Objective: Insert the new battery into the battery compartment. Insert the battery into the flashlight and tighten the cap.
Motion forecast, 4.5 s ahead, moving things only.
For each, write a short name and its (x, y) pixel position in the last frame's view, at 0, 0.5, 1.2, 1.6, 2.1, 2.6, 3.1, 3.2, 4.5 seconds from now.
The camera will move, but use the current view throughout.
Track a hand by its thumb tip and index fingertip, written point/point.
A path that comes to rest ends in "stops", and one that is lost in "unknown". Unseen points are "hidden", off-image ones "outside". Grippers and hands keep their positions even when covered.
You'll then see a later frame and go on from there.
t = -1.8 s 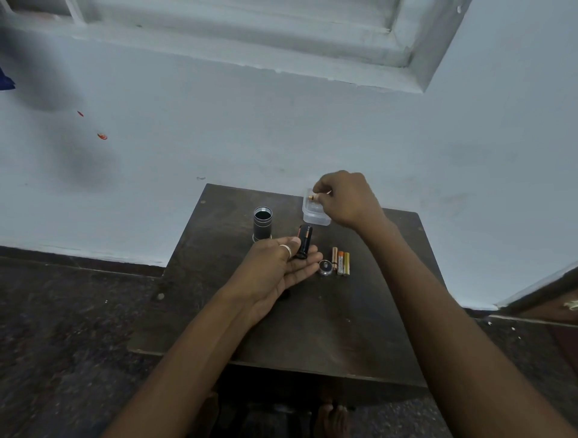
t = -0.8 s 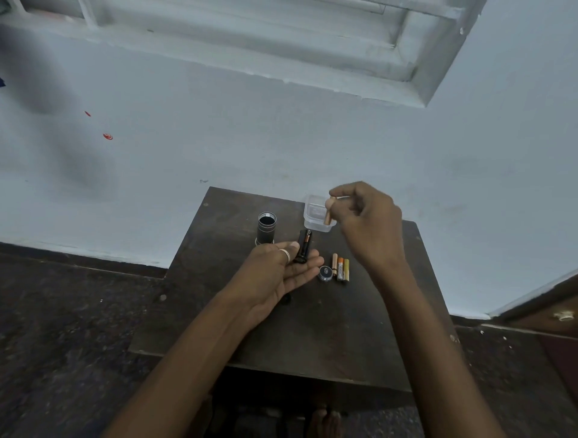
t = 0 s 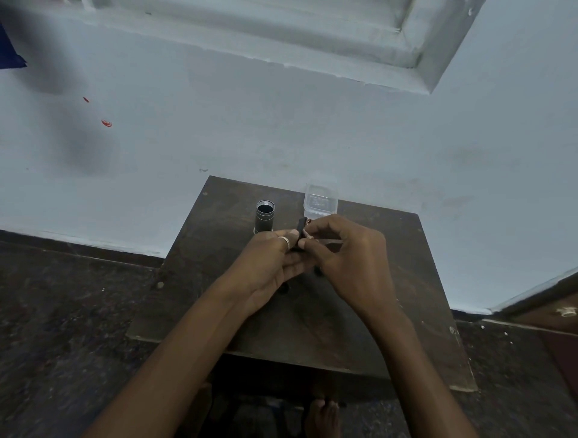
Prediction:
silver flashlight: (264, 218) (264, 218) (264, 218) (264, 218) (264, 219) (269, 217) (275, 217) (276, 217) (285, 225)
black battery holder: (302, 232) (311, 236) (314, 233) (334, 215) (340, 216) (350, 219) (334, 216) (333, 220) (319, 218)
copper and black battery: (306, 233) (313, 235) (314, 227) hidden hidden hidden hidden hidden (321, 216)
left hand: (298, 237)/(317, 238) (312, 233)/(324, 240) (315, 231)/(324, 243) (283, 199)/(268, 209) (275, 227)/(254, 202) (277, 225)/(275, 209) (282, 224)/(283, 206) (284, 226)/(284, 206) (288, 237)/(294, 211)
right hand: (306, 240)/(308, 231) (304, 253)/(318, 208) (309, 247)/(317, 209) (341, 220)/(332, 208) (345, 223)/(334, 204) (358, 228)/(346, 208) (329, 223)/(336, 205) (327, 228)/(331, 209) (318, 221)/(324, 207)

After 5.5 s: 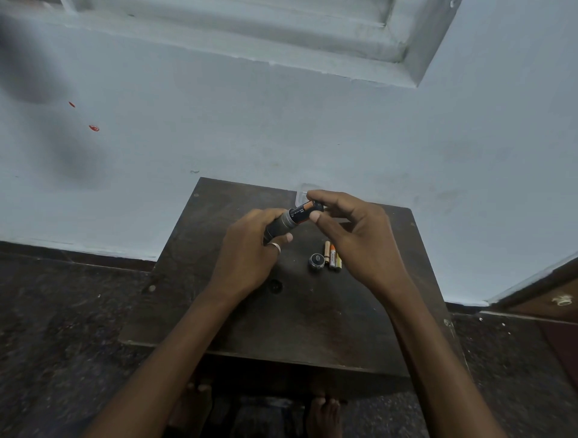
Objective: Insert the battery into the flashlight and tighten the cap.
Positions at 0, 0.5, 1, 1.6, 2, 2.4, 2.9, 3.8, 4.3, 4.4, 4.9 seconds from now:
black battery holder: (306, 210) (308, 211) (298, 217) (295, 215) (296, 218) (296, 221) hidden hidden hidden hidden hidden
round silver flashlight cap: (316, 261) (316, 261) (316, 261) (315, 259) (323, 211) (316, 215) (303, 226) (304, 229) (305, 234) stops
left hand: (288, 236)/(291, 213) (292, 238)/(294, 215) (292, 237)/(295, 214) (292, 236)/(293, 213) (288, 238)/(290, 213) (282, 241)/(285, 219) (280, 242)/(286, 218) (278, 241)/(287, 219) (279, 240)/(290, 220) (277, 241)/(289, 219) (273, 240)/(289, 219)
right hand: (316, 213)/(310, 192) (315, 215)/(309, 196) (320, 209)/(315, 194) (312, 264)/(315, 251) (323, 221)/(322, 203) (314, 227)/(318, 208) (306, 235)/(303, 213) (306, 241)/(304, 221) (307, 218)/(311, 239) (305, 221)/(306, 228) (307, 217)/(309, 257)

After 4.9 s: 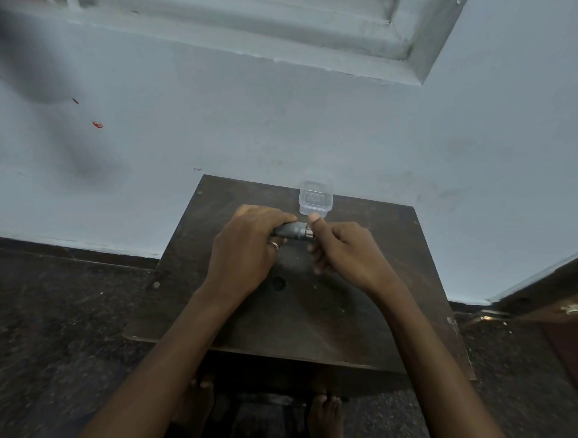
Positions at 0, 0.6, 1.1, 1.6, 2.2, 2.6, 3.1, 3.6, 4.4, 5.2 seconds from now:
silver flashlight: (288, 230) (286, 229) (286, 229) (286, 231) (287, 230) (287, 230) (288, 227) (287, 228) (289, 230) (302, 221)
round silver flashlight cap: (309, 231) (308, 229) (307, 229) (305, 230) (305, 229) (308, 228) (309, 226) (307, 228) (307, 230) (333, 216)
left hand: (277, 238)/(293, 217) (275, 236)/(290, 215) (274, 237)/(290, 216) (277, 238)/(291, 217) (280, 239)/(292, 217) (279, 237)/(291, 215) (280, 238)/(291, 216) (280, 238)/(292, 218) (285, 237)/(295, 220) (300, 239)/(293, 216)
right hand: (312, 214)/(313, 255) (306, 226)/(312, 241) (304, 242)/(307, 225) (303, 226)/(309, 233) (306, 222)/(313, 242) (306, 229)/(311, 236) (305, 239)/(307, 224) (304, 223)/(311, 236) (308, 213)/(325, 252) (338, 198)/(334, 207)

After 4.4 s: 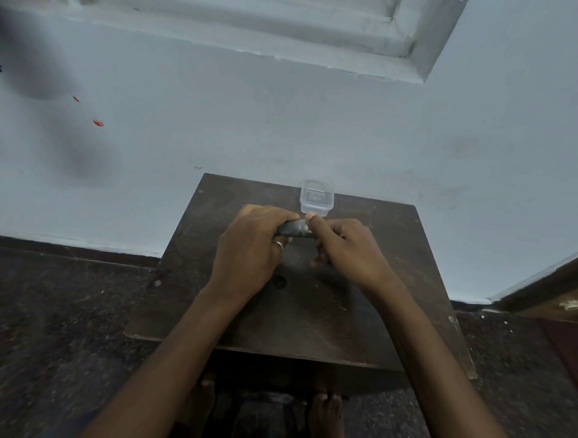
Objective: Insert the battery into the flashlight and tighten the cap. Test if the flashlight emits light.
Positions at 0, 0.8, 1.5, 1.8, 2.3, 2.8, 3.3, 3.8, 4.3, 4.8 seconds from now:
silver flashlight: (291, 228) (304, 220) (323, 212) (322, 210) (340, 194) (346, 196) (341, 198) (340, 199) stops
round silver flashlight cap: (309, 228) (334, 214) (358, 201) (358, 198) (377, 190) (382, 184) (377, 185) (375, 186) stops
left hand: (286, 236)/(296, 219) (301, 237)/(294, 214) (257, 172)/(279, 187) (213, 168)/(266, 186) (211, 165)/(272, 179) (201, 161)/(265, 169) (209, 165)/(271, 174) (213, 167)/(274, 176) (215, 169)/(274, 179) (217, 167)/(271, 180)
right hand: (310, 212)/(326, 250) (340, 197)/(336, 206) (340, 192)/(350, 198) (343, 190)/(349, 198) (360, 185)/(377, 185) (368, 180)/(384, 181) (365, 181)/(375, 183) (363, 183)/(374, 184) (364, 185)/(378, 189) (363, 185)/(376, 181)

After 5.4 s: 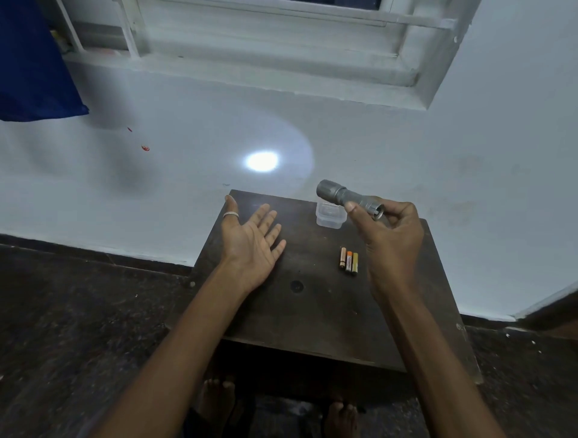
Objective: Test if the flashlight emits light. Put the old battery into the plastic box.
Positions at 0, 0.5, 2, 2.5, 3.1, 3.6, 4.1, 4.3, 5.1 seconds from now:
silver flashlight: (350, 199) (355, 199) (353, 214) (331, 224) (277, 191) (256, 179) stops
round silver flashlight cap: (376, 210) (376, 211) (385, 201) (358, 208) (284, 179) (255, 166) stops
copper-colored battery: (342, 257) (342, 257) (342, 257) (342, 257) (342, 257) (342, 257) (342, 257) (351, 260) (338, 208)
yellow battery: (355, 263) (355, 263) (355, 263) (355, 263) (355, 263) (355, 263) (355, 263) (354, 261) (348, 253)
left hand: (237, 193)/(275, 202) (237, 193)/(275, 202) (236, 192)/(282, 202) (328, 241)/(327, 225) (264, 211)/(272, 196) (250, 199)/(251, 190) (324, 237)/(322, 237) (345, 250)/(344, 250) (322, 201)/(324, 196)
right hand: (351, 206)/(374, 203) (352, 209)/(377, 203) (376, 198)/(383, 203) (346, 206)/(367, 201) (265, 201)/(270, 201) (250, 193)/(259, 188) (354, 234)/(358, 248) (355, 250)/(364, 269) (351, 252)/(357, 251)

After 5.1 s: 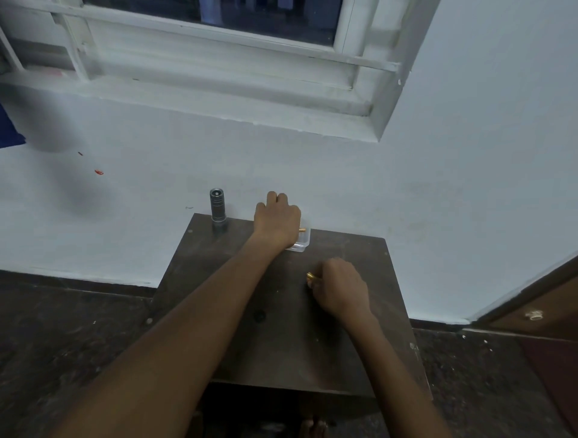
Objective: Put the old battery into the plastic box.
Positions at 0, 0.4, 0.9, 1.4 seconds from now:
yellow battery: (311, 277) (300, 226) (290, 232) (292, 226)
left hand: (286, 225)/(288, 219) (280, 215)/(276, 205) (275, 231)/(279, 235) (277, 227)/(274, 231)
right hand: (313, 277)/(319, 275) (306, 227)/(303, 221) (300, 227)/(298, 224) (302, 224)/(304, 220)

